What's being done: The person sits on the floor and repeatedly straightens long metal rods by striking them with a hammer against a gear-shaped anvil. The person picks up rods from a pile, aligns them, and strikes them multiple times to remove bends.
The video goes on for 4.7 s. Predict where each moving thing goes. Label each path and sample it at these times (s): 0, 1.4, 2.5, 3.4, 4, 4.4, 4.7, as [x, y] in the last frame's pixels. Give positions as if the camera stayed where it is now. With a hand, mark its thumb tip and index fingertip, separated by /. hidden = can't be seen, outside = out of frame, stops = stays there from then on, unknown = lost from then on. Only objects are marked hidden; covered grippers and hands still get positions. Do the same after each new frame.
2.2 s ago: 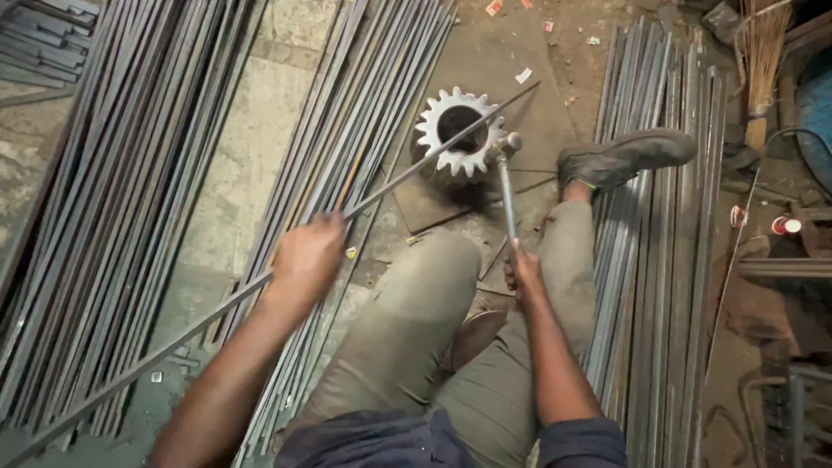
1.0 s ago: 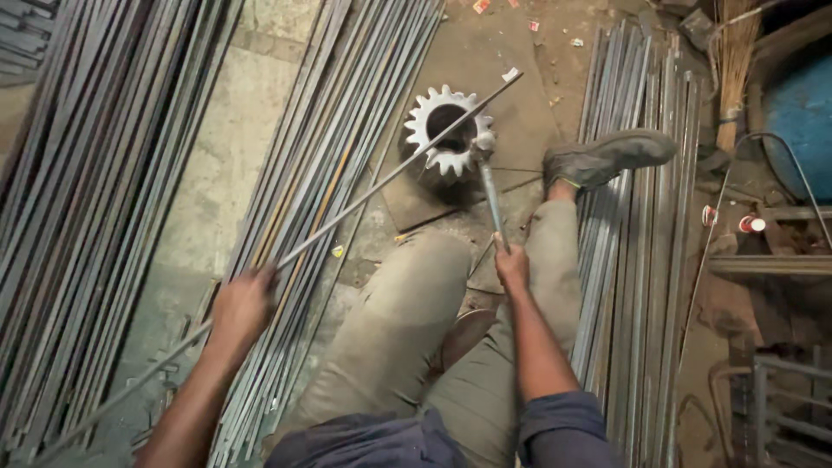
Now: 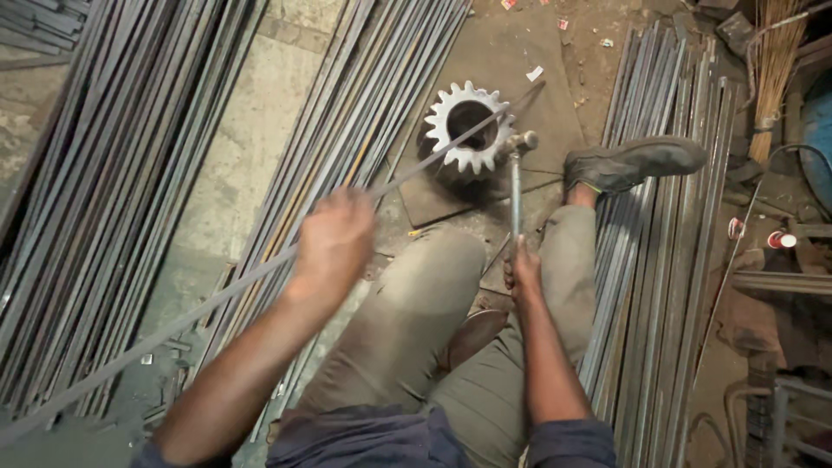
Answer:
metal-handled hammer: [516, 190] [545, 158] [506, 191] [514, 190] [552, 153] [602, 139] [732, 154]
long square steel rod: [312, 243] [315, 270] [331, 236] [311, 257] [303, 274] [307, 275] [300, 278]
left hand: [356, 213]/[355, 206] [274, 304]/[269, 317] [379, 212]/[373, 217] [314, 255]/[310, 259] [237, 324]/[233, 337] [237, 330]/[234, 329] [230, 331]/[223, 342]
right hand: [522, 237]/[510, 258] [537, 219]/[526, 230] [508, 236]/[509, 258] [518, 236]/[511, 260] [546, 213]/[538, 224] [582, 210]/[567, 209] [623, 226]/[606, 212]

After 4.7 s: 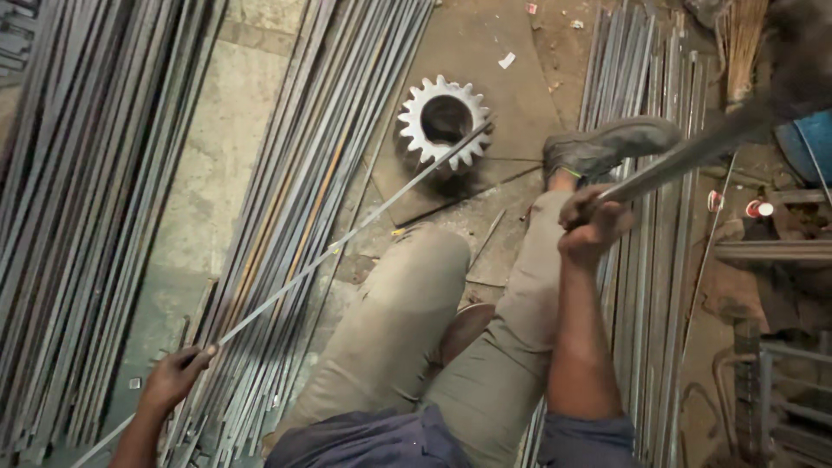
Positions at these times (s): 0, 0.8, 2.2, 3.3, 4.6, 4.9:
metal-handled hammer: [702, 146] [537, 161] [501, 196] [510, 187] [512, 170] [573, 127]
long square steel rod: [286, 289] [324, 270] [329, 229] [309, 258] [315, 279] [325, 274]
left hand: [216, 347]/[210, 359] [206, 369]/[195, 391] [355, 212]/[350, 219] [302, 265]/[304, 263] [279, 320]/[287, 304] [268, 341]/[276, 318]
right hand: [600, 222]/[584, 209] [526, 208]/[531, 221] [507, 235]/[506, 259] [519, 233]/[508, 256] [511, 223]/[504, 245] [544, 209]/[531, 220]

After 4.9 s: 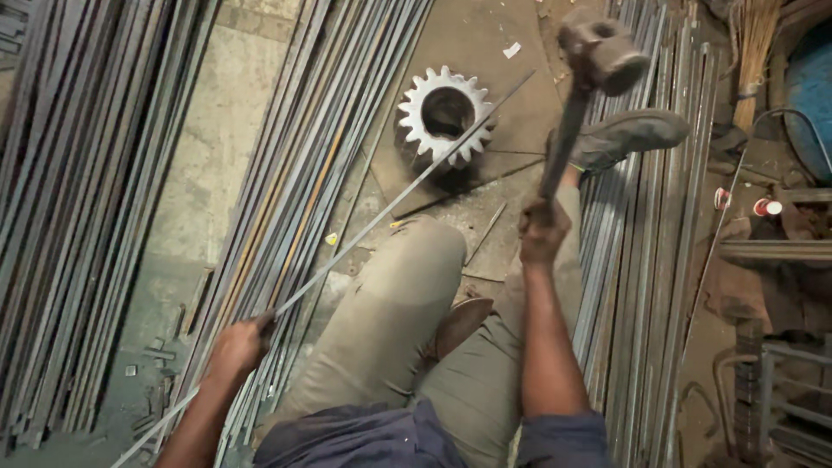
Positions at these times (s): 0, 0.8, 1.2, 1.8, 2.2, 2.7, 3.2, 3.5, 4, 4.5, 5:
metal-handled hammer: [572, 120] [492, 186] [476, 145] [495, 179] [538, 177] [523, 154] [504, 165] [572, 126] [510, 183] [499, 175] [509, 178]
long square steel rod: [322, 270] [312, 243] [411, 252] [363, 223] [344, 243] [336, 260] [329, 250] [330, 257] [330, 249] [414, 231] [347, 217]
left hand: [265, 336]/[274, 314] [336, 234]/[330, 241] [467, 201]/[456, 192] [413, 193]/[415, 185] [323, 265]/[328, 260] [285, 316]/[290, 300] [275, 313]/[286, 287] [273, 314]/[275, 303] [290, 290]/[291, 279] [475, 193]/[465, 185] [390, 199]/[390, 197]
right hand: [542, 205]/[529, 216] [496, 228]/[502, 246] [491, 233]/[499, 240] [503, 227]/[493, 251] [529, 232]/[511, 251] [514, 207]/[514, 219] [506, 217]/[496, 244] [539, 207]/[526, 219] [507, 225]/[507, 252] [501, 231]/[504, 250] [515, 224]/[506, 248]

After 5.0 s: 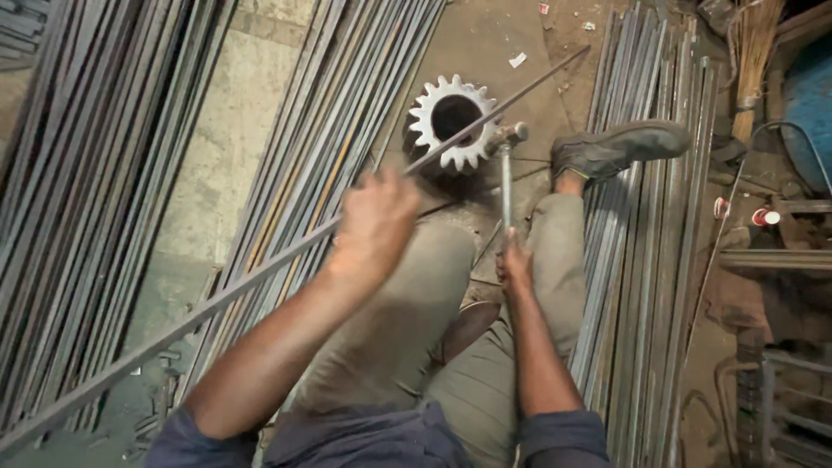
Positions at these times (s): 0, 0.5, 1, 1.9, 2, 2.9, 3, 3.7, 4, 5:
metal-handled hammer: [507, 182] [610, 141] [515, 181] [510, 185] [507, 181] [507, 144] [502, 140] [503, 186] [548, 171] [496, 166]
long square steel rod: [345, 218] [352, 235] [363, 239] [374, 236] [368, 221] [468, 242] [456, 243] [362, 234] [359, 225] [408, 195]
left hand: [389, 202]/[389, 199] [320, 265]/[319, 262] [325, 276]/[328, 273] [334, 282]/[333, 271] [346, 256]/[344, 245] [532, 199]/[508, 183] [529, 195]/[505, 179] [417, 203]/[415, 191] [328, 256]/[326, 256] [281, 347]/[277, 338]
right hand: [512, 228]/[502, 252] [563, 214]/[545, 223] [513, 228]/[506, 253] [507, 229]/[505, 253] [503, 233]/[507, 254] [468, 195]/[486, 206] [465, 215]/[482, 223] [505, 232]/[493, 254] [532, 234]/[514, 251] [503, 209]/[503, 228]

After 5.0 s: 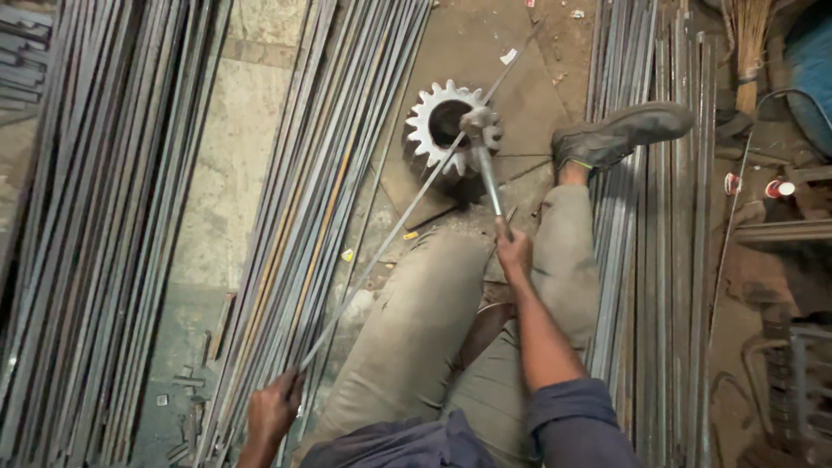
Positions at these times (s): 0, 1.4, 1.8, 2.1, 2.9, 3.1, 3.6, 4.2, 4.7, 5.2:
metal-handled hammer: [489, 175] [485, 188] [501, 176] [529, 159] [484, 187] [490, 186] [498, 112] [528, 104] [491, 194] [469, 177]
long square steel rod: [407, 214] [496, 115] [652, 89] [659, 88] [486, 125] [440, 119] [437, 102] [458, 83] [461, 79] [561, 84]
left hand: [300, 381]/[296, 372] [485, 138]/[499, 144] [650, 143]/[653, 184] [651, 158]/[660, 183] [447, 223]/[454, 233] [369, 248]/[371, 261] [360, 236]/[357, 244] [411, 180]/[403, 200] [405, 182]/[405, 201] [534, 178]/[540, 198]
right hand: [502, 218]/[504, 236] [489, 237]/[491, 259] [501, 217]/[521, 220] [582, 172]/[598, 190] [488, 231]/[487, 251] [490, 241]/[485, 263] [496, 184]/[488, 192] [514, 174]/[507, 183] [497, 237]/[496, 257] [477, 245]/[483, 251]

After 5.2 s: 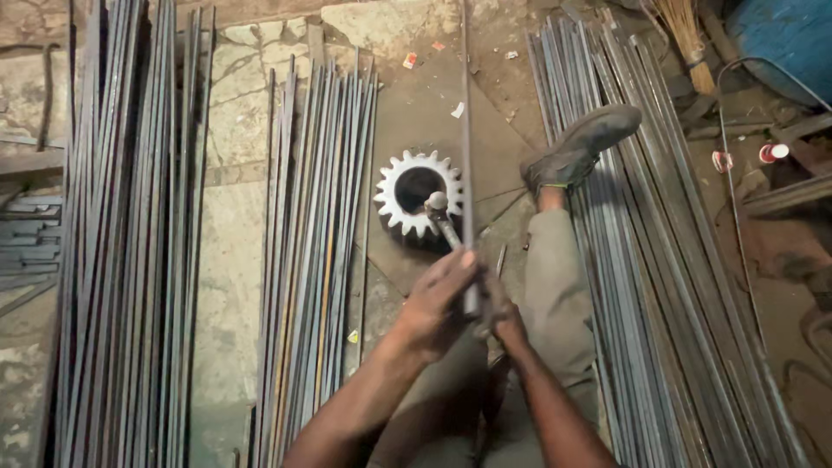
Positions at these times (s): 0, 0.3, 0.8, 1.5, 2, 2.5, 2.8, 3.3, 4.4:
metal-handled hammer: [450, 234] [448, 234] [446, 234] [456, 243] [426, 209] [446, 150] [435, 205] [450, 258] [452, 258]
long square steel rod: [467, 162] [528, 135] [538, 133] [404, 164] [398, 168] [379, 245] [386, 241] [377, 272] hidden
left hand: [469, 255]/[485, 268] [533, 189]/[563, 208] [552, 179]/[571, 215] [364, 305]/[365, 315] [360, 319]/[359, 320] [325, 456]/[320, 447] [321, 466]/[318, 458] [327, 451]/[312, 439] [49, 348]/[1, 355]
right hand: [476, 298]/[485, 301] [473, 305]/[482, 299] [473, 309]/[483, 309] [477, 287]/[485, 312] [451, 249]/[461, 255] [466, 224]/[465, 237] [457, 248]/[467, 267] [472, 294]/[481, 308] [474, 293]/[479, 302]

